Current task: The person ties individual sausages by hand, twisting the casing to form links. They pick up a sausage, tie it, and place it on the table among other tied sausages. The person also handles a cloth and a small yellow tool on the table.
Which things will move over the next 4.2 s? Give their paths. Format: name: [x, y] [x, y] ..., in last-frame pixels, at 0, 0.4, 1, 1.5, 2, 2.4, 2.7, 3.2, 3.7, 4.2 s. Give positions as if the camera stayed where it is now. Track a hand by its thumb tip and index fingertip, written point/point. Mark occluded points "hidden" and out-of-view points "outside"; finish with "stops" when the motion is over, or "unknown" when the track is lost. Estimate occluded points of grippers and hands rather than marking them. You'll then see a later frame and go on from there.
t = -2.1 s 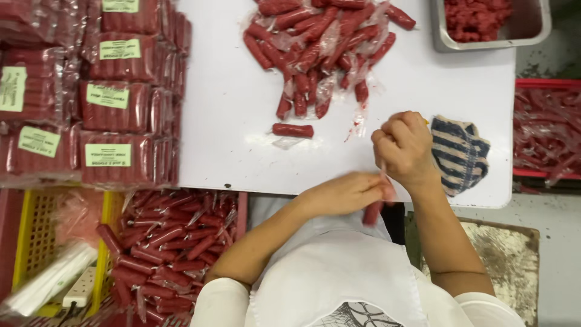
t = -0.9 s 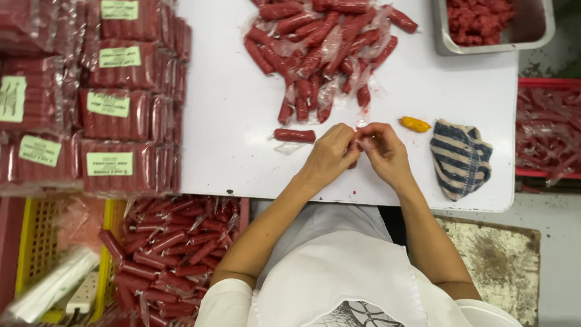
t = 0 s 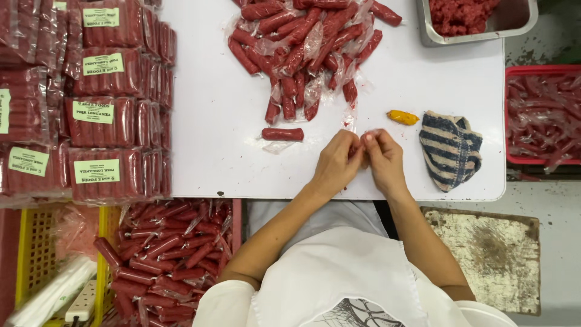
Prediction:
red sausage in clear casing: [360, 156] [276, 178] hidden hidden hidden hidden hidden hidden hidden hidden
red sausage in clear casing: [282, 134] [282, 134] [342, 135] [316, 143] [345, 141] [371, 138] [344, 135] [358, 148] [343, 156] [349, 148]
left hand: [361, 146]/[357, 147] [292, 171]/[293, 168] [341, 149]/[350, 117] [325, 150]/[327, 137] [360, 150]/[361, 143] [354, 145]/[351, 139] [340, 148]/[341, 145] [367, 148]/[369, 147] [346, 137]/[344, 139] [349, 142]/[353, 142]
right hand: [368, 134]/[363, 142] [329, 122]/[326, 126] [369, 130]/[362, 124] [336, 135]/[326, 133] [392, 120]/[385, 114] [368, 144]/[370, 153] [357, 138]/[359, 140] [379, 152]/[372, 153] [355, 138]/[348, 136] [353, 142]/[352, 136]

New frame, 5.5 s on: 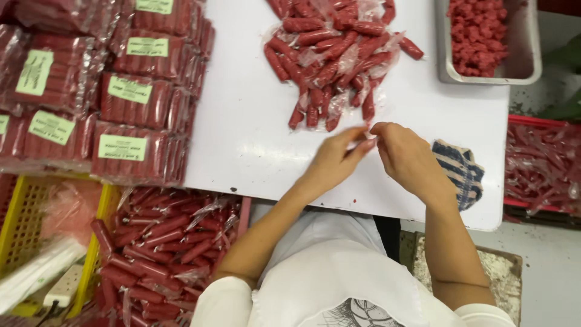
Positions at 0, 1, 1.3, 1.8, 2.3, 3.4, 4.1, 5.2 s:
red sausage in clear casing: [361, 144] [368, 132] [362, 174] [356, 176] [356, 162] hidden hidden hidden
red sausage in clear casing: [368, 105] [368, 105] [368, 105] [368, 105] [368, 105] [360, 113] [352, 174] [401, 140]
left hand: [372, 144]/[370, 128] [356, 158]/[355, 153] [363, 156]/[363, 152] [362, 162]/[357, 160] [353, 154]/[356, 157] [277, 180]/[273, 170] [369, 153]/[372, 165] [427, 115]/[419, 122]
right hand: [382, 147]/[377, 139] [365, 157]/[367, 167] [378, 161]/[367, 157] [364, 161]/[364, 151] [362, 159]/[358, 154] [355, 137]/[359, 136] [390, 126]/[385, 128] [467, 84]/[465, 81]

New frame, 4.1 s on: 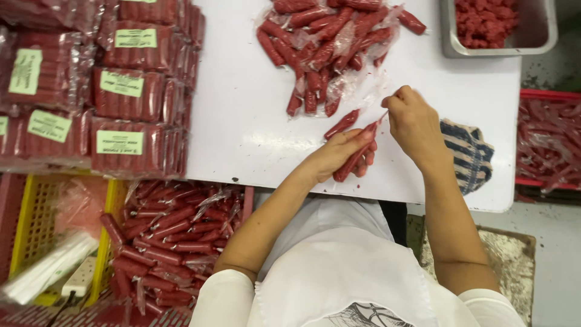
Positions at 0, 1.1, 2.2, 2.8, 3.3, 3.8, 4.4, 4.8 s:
red sausage in clear casing: [354, 156] [405, 119] [379, 148] [390, 156] [396, 166] [379, 161] [277, 181] hidden
red sausage in clear casing: [341, 124] [341, 124] [341, 124] [341, 124] [341, 124] [341, 124] [341, 124] [359, 126]
left hand: [371, 134]/[375, 147] [432, 90]/[423, 99] [383, 157]/[381, 148] [388, 147]/[387, 147] [395, 148]/[395, 153] [389, 164]/[390, 157] [304, 175]/[293, 179] [392, 129]/[390, 121]
right hand: [393, 105]/[387, 107] [475, 54]/[474, 51] [396, 155]/[389, 154] [391, 151]/[391, 134] [400, 150]/[395, 143] [379, 144]/[374, 145] [382, 121]/[381, 108] [399, 131]/[393, 123]

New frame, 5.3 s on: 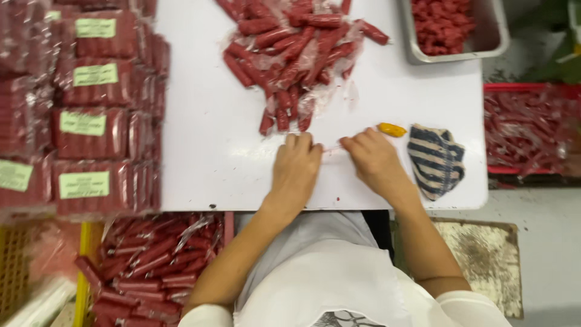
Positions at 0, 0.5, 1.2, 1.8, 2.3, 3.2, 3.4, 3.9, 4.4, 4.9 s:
red sausage in clear casing: [304, 150] [339, 150] [334, 171] [338, 162] [321, 165] hidden hidden hidden hidden hidden
red sausage in clear casing: hidden hidden hidden hidden hidden [336, 149] [355, 185] [302, 168] [336, 147] [362, 170]
left hand: [319, 154]/[318, 150] [331, 161]/[330, 154] [332, 155]/[330, 156] [333, 157]/[337, 160] [331, 155]/[333, 155] [339, 140]/[343, 146] [376, 162]/[374, 182] [308, 159]/[317, 157] [344, 137]/[353, 142] [378, 147]/[368, 157]
right hand: [351, 147]/[342, 143] [349, 161]/[352, 163] [337, 158]/[335, 149] [338, 154]/[336, 152] [350, 125]/[348, 132] [362, 112]/[356, 113] [405, 122]/[402, 121] outside [355, 146]/[348, 123] [386, 159]/[391, 151]

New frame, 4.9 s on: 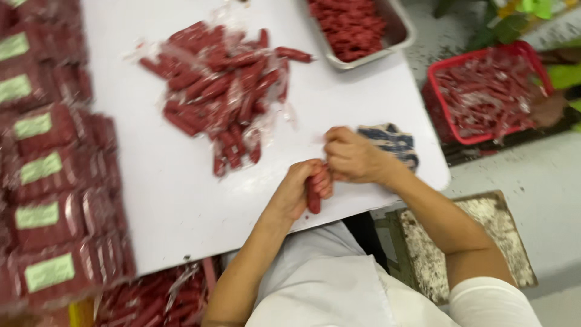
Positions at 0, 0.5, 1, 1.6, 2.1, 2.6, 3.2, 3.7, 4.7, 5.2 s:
red sausage in clear casing: [313, 193] [268, 202] [266, 152] [287, 188] [303, 190] [278, 189] [288, 194] hidden hidden hidden
red sausage in clear casing: hidden hidden hidden hidden hidden hidden hidden [271, 135] [253, 196] [312, 172]
left hand: [323, 166]/[317, 178] [272, 179]/[277, 194] [291, 159]/[290, 161] [287, 173]/[285, 166] [300, 175]/[297, 174] [274, 181]/[276, 183] [295, 178]/[297, 178] [226, 205]/[227, 194] [256, 178]/[265, 174] [321, 145]/[316, 156]
right hand: [329, 177]/[336, 167] [358, 35]/[355, 41] [316, 157]/[308, 152] [293, 172]/[288, 176] [308, 174]/[305, 168] [283, 179]/[279, 174] [309, 133]/[309, 135] [280, 152]/[283, 146] [260, 185]/[241, 174] [324, 151]/[335, 141]

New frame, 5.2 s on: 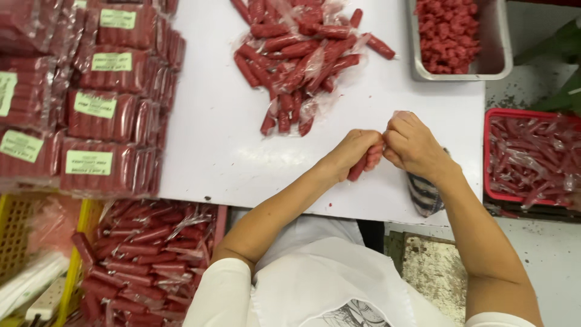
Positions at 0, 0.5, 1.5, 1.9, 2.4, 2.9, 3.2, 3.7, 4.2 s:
red sausage in clear casing: [360, 164] [326, 150] [327, 154] [321, 169] [340, 161] [323, 159] [324, 159] [294, 174] hidden
red sausage in clear casing: [380, 47] [380, 47] [380, 47] [380, 47] [380, 47] [380, 47] [380, 47] [380, 47] [310, 126]
left hand: [382, 142]/[373, 150] [328, 121]/[322, 132] [332, 161]/[333, 155] [326, 154]/[321, 154] [343, 157]/[336, 156] [318, 152]/[318, 158] [330, 153]/[323, 157] [311, 170]/[311, 170] [298, 149]/[298, 119]
right hand: [379, 148]/[392, 143] [471, 59]/[463, 28] [340, 161]/[338, 164] [333, 147]/[326, 148] [344, 160]/[343, 152] [327, 152]/[323, 150] [336, 143]/[331, 149] [381, 59]/[377, 62] [319, 129]/[313, 126]

